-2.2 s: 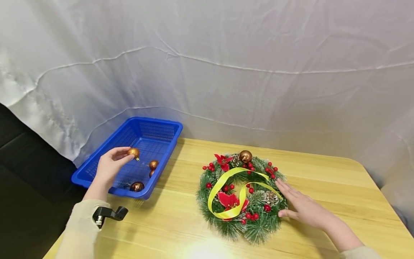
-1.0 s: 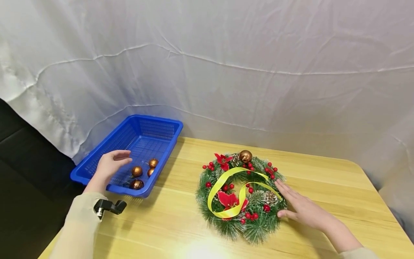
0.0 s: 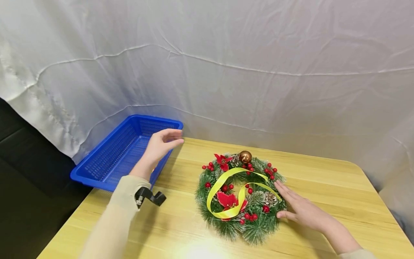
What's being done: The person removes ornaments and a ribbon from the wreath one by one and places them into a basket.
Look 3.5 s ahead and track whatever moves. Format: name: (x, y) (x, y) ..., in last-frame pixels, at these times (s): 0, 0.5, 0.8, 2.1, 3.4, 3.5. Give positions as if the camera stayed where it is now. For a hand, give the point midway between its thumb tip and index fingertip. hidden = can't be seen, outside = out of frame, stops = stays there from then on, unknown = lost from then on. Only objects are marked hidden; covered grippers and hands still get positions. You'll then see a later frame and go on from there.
large bronze ball ornament: (245, 157) (245, 157) (245, 157) (246, 157) (244, 149) (242, 146)
left hand: (184, 137) (215, 142) (228, 144) (247, 154) (245, 147) (244, 146)

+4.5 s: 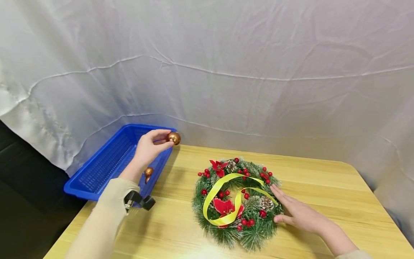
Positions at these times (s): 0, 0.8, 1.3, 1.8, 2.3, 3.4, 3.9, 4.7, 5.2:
large bronze ball ornament: hidden (121, 153) (109, 155) (111, 163) (102, 187) stops
yellow ribbon: (214, 189) (214, 189) (214, 189) (214, 189) (214, 189) (214, 189) (214, 189) (223, 192) (221, 194)

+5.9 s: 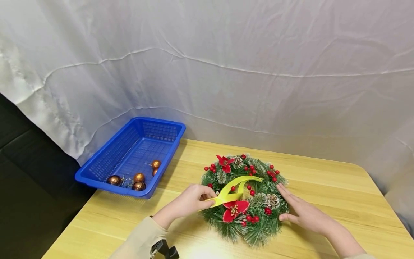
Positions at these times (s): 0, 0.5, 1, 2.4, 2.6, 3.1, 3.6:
yellow ribbon: (226, 190) (225, 180) (207, 160) (137, 144) (131, 146) (130, 159) (144, 163)
left hand: (217, 201) (215, 187) (196, 160) (121, 138) (115, 140) (116, 149) (135, 166)

